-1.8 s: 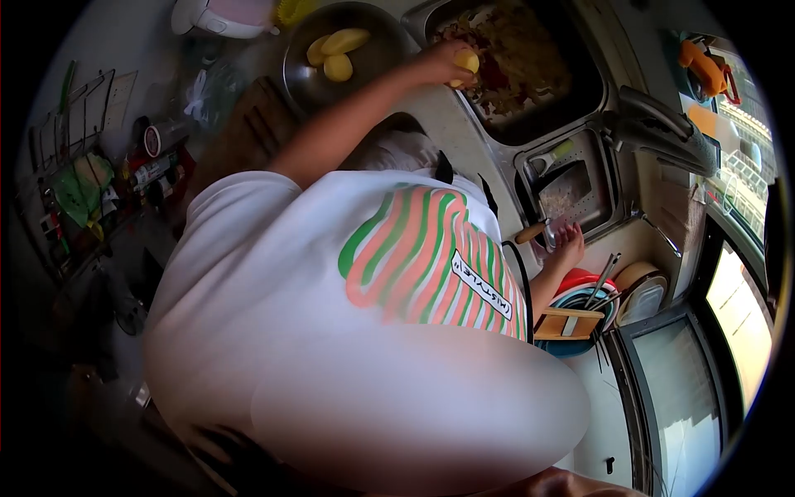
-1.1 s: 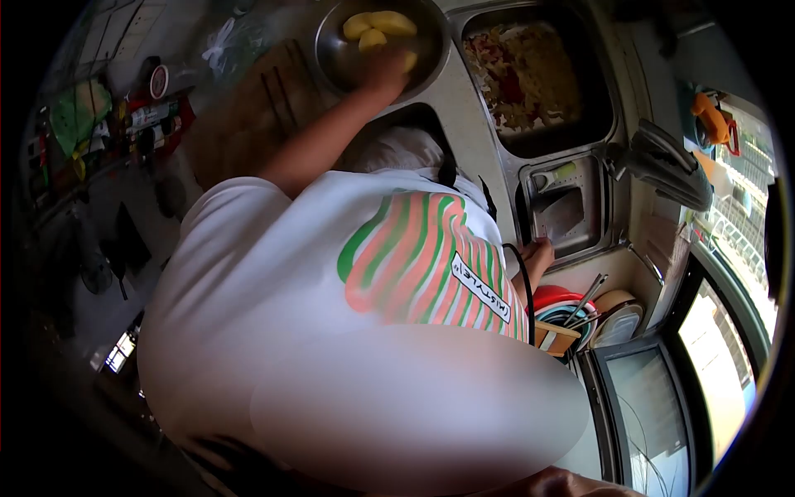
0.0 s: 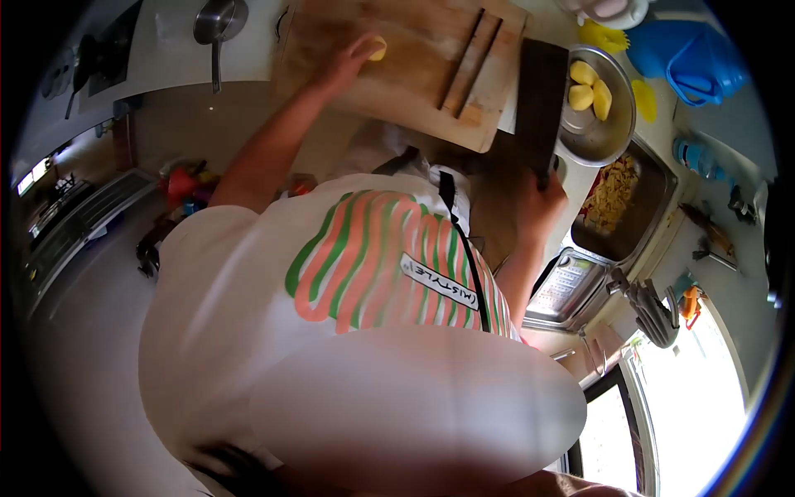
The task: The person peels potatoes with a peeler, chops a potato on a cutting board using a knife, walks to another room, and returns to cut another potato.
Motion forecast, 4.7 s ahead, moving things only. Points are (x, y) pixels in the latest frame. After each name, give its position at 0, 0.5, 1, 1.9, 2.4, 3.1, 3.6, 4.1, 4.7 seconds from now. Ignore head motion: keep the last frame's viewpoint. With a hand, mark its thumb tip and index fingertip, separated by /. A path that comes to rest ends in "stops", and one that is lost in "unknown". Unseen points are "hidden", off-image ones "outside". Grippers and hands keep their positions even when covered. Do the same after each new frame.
peeled yellow potato: (375, 48) (361, 49) (362, 52) (358, 57) (355, 55) (367, 59) (379, 42) (370, 27) (375, 39)
cleaver with wooden handle: (540, 109) (386, 33) (374, 47) (370, 51) (374, 46) (391, 45) (382, 62) (434, 108) (408, 58)
left hand: (364, 56)/(379, 46) (341, 53)/(342, 51) (356, 50)/(353, 55) (354, 55)/(352, 60) (365, 67)/(361, 53) (354, 64)/(358, 52) (371, 40)/(389, 25) (362, 35)/(370, 17) (369, 43)/(366, 23)
right hand: (529, 169)/(533, 164) (382, 71)/(393, 82) (373, 84)/(383, 91) (371, 88)/(380, 98) (368, 81)/(377, 87) (392, 85)/(402, 90) (404, 79)/(405, 71) (427, 122)/(434, 125) (404, 99)/(413, 109)

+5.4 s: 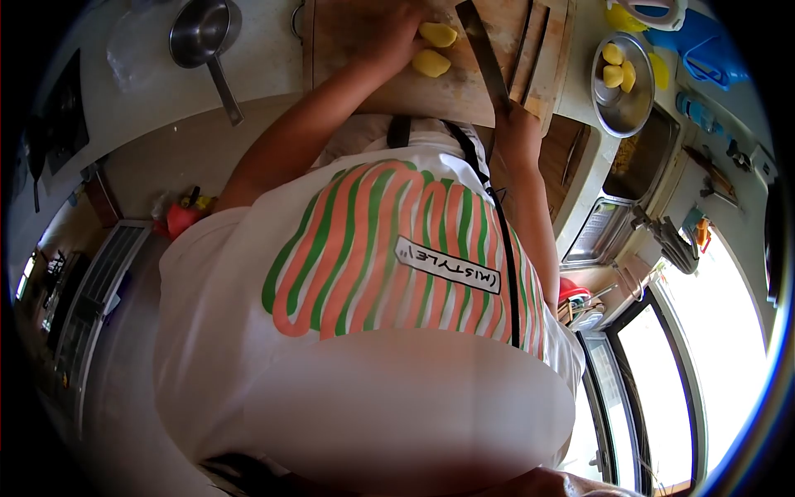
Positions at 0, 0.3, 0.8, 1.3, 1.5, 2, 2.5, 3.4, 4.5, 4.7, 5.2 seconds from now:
peeled yellow potato: (437, 34) (443, 29) (454, 16) (442, 30) (442, 31) (438, 30) (436, 33) (429, 28) (419, 24) stops
cleaver with wooden handle: (483, 55) (483, 54) (474, 53) (496, 63) (498, 47) (465, 41) (452, 37) (467, 50) (458, 43) (468, 42) (458, 47)
left hand: (424, 40)/(423, 20) (426, 16)/outside (443, 3)/outside outside (432, 29)/(413, 20) (434, 34)/(421, 29) (432, 38)/(422, 34) (420, 40)/(416, 27) (420, 37)/(415, 29) (415, 32)/(415, 24) (412, 30)/(407, 23)
right hand: (495, 100)/(501, 111) (499, 101)/(504, 108) (527, 103)/(525, 79) (520, 115)/(523, 109) (516, 96)/(521, 100) (500, 79)/(504, 81) (488, 73)/(493, 79) (492, 96)/(496, 100) (482, 84)/(493, 95) (490, 87)/(498, 98) (483, 90)/(493, 100)

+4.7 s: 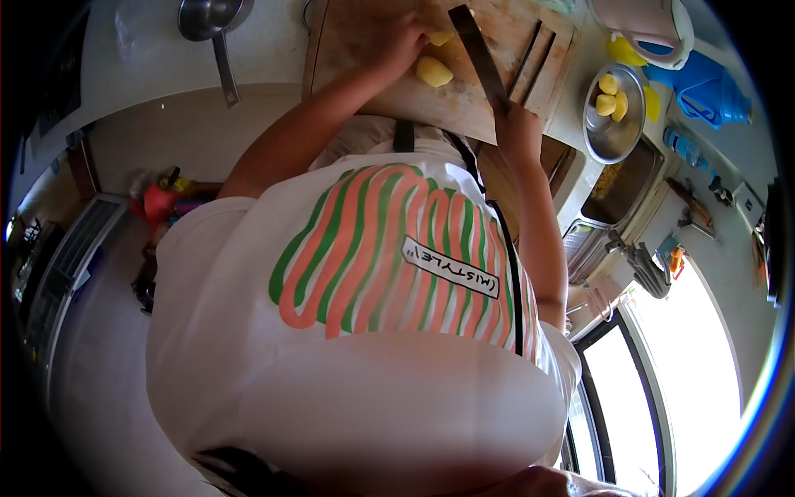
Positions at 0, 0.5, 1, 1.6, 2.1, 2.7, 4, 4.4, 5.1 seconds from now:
peeled yellow potato: (439, 37) (436, 35) (450, 40) (460, 31) (472, 29) (475, 51) (466, 53) (468, 48) (434, 72)
cleaver with wooden handle: (478, 56) (467, 59) (464, 61) (491, 78) (490, 93) (521, 99) (493, 85) (477, 87) (485, 90)
left hand: (430, 37)/(431, 30) (427, 36)/(423, 28) (430, 44)/(429, 38) (442, 25)/(441, 16) (469, 28)/(465, 7) (466, 55)/(470, 47) (452, 64)/(453, 57) (447, 59)/(451, 53) (452, 23)/outside
right hand: (493, 101)/(498, 112) (484, 102)/(492, 114) (482, 107)/(488, 119) (500, 126)/(504, 125) (525, 143)/(535, 122) (512, 144)/(512, 152) (494, 130)/(498, 142) (484, 132)/(488, 144) (501, 137)/(505, 135)

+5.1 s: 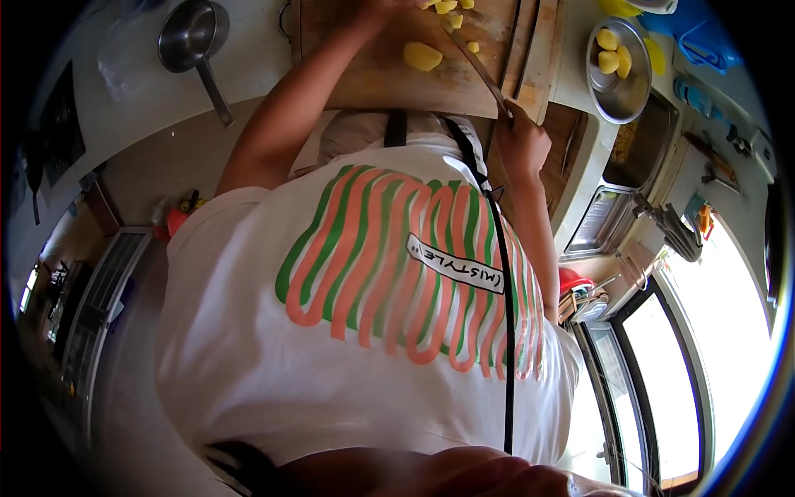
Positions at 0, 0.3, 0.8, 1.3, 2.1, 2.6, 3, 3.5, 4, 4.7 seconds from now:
peeled yellow potato: (422, 56) (422, 56) (421, 44) (415, 43) (421, 38) (397, 47) (391, 47) (402, 49) stops
cleaver with wooden handle: (477, 66) (465, 66) (481, 63) (435, 49) (459, 40) (428, 56) (437, 48) (442, 46) (426, 50) (445, 47)
left hand: (427, 4)/outside outside (407, 57)/(416, 46) (402, 55)/(406, 41) (416, 56)/(418, 38) (392, 59)/(385, 44) (391, 61)/(377, 56) (398, 58)/(393, 49) stops
right hand: (503, 111)/(507, 109) (510, 112)/(513, 97) (497, 112)/(503, 118) (468, 91)/(474, 92) (473, 84)/(486, 100) (463, 101)/(469, 108) (461, 91)/(470, 101) (466, 86)/(476, 96) (455, 90)/(465, 101) (465, 90)/(480, 101)

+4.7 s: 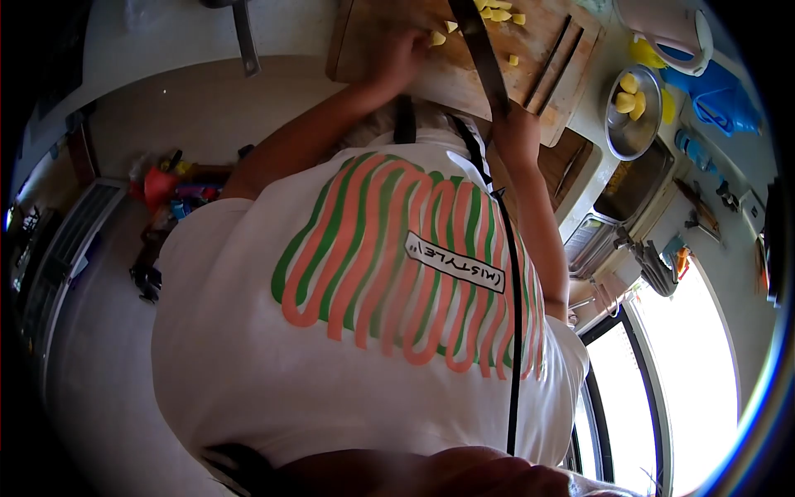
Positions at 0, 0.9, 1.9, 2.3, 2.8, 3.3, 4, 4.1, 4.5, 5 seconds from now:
peeled yellow potato: (436, 39) (445, 29) (440, 23) (430, 13) (474, 22) (490, 20) (442, 38) (448, 38) (440, 41) (440, 41)
cleaver with wooden handle: (478, 52) (503, 74) (460, 49) (457, 51) (509, 78) (482, 93) (485, 68) (481, 72) (479, 71) (476, 61)
left hand: (427, 47)/(423, 37) (431, 27)/(436, 14) (428, 30)/(430, 23) (417, 19)/(414, 12) (458, 17)/outside (486, 14)/(491, 2) (431, 48)/(429, 34) stops
right hand: (489, 97)/(499, 111) (508, 120)/(511, 127) (476, 100)/(483, 114) (473, 105)/(478, 117) (509, 132)/(513, 138) (505, 143)/(505, 139) (499, 115)/(502, 123) (495, 118)/(498, 125) (494, 117)/(497, 122) (493, 109)/(498, 120)

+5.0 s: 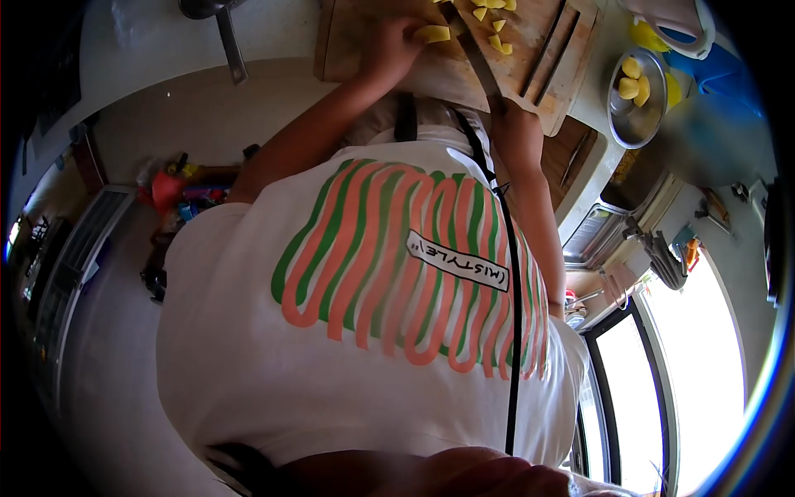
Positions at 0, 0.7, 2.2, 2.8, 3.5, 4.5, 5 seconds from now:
peeled yellow potato: (432, 34) (431, 38) (436, 35) (439, 40) (467, 5) (454, 8) (433, 20)
cleaver with wooden handle: (471, 52) (463, 58) (459, 58) (472, 65) (514, 63) (495, 76) (467, 50)
left hand: (426, 39)/(422, 27) (422, 41)/(415, 36) (428, 33)/(427, 26) (429, 40)/(431, 34) outside (443, 21)/(440, 1) (424, 27)/(419, 15)
right hand: (490, 101)/(496, 112) (489, 109)/(492, 118) (482, 105)/(490, 118) (493, 111)/(500, 119) (533, 111)/(536, 103) (516, 126)/(518, 118) (487, 100)/(490, 106)

